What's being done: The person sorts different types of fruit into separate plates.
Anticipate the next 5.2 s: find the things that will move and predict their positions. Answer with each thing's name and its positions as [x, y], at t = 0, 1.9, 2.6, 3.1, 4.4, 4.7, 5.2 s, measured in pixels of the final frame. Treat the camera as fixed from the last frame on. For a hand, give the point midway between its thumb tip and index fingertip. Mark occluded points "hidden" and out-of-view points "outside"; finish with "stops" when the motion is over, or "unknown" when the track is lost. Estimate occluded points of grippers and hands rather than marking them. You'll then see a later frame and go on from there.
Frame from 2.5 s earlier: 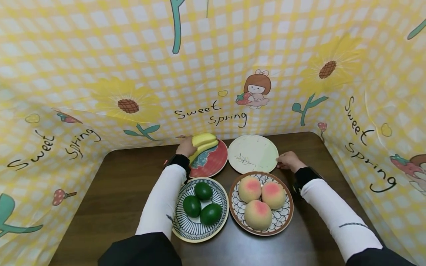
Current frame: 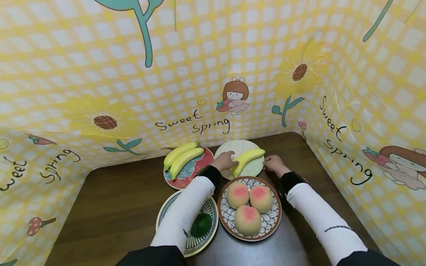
yellow banana: [184, 159] [191, 159] [194, 160] [200, 155] [237, 150] stops
left hand: [229, 157] [181, 163] [184, 166] [191, 161] [226, 155] [226, 151] [228, 150]

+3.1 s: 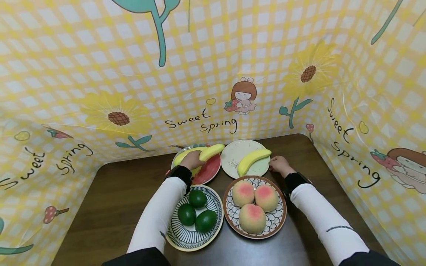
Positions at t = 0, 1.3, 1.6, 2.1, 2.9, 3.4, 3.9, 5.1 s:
yellow banana: [207, 154] [243, 150] [244, 150] [246, 151] [242, 153] stops
yellow banana: [188, 153] [188, 153] [188, 153] [188, 153] [195, 152] [195, 153] [196, 154] [205, 147]
left hand: [198, 159] [232, 154] [233, 150] [234, 150] [185, 147] [186, 153] [187, 157] [197, 152]

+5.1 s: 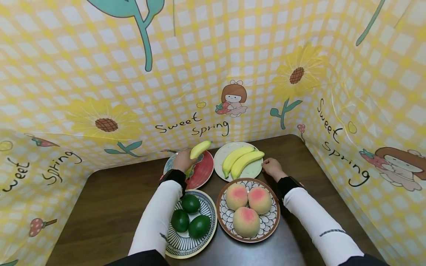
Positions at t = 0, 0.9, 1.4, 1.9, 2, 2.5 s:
yellow banana: [196, 151] [222, 147] [228, 146] [231, 149] [230, 149] hidden
left hand: [190, 156] [214, 151] [221, 148] stops

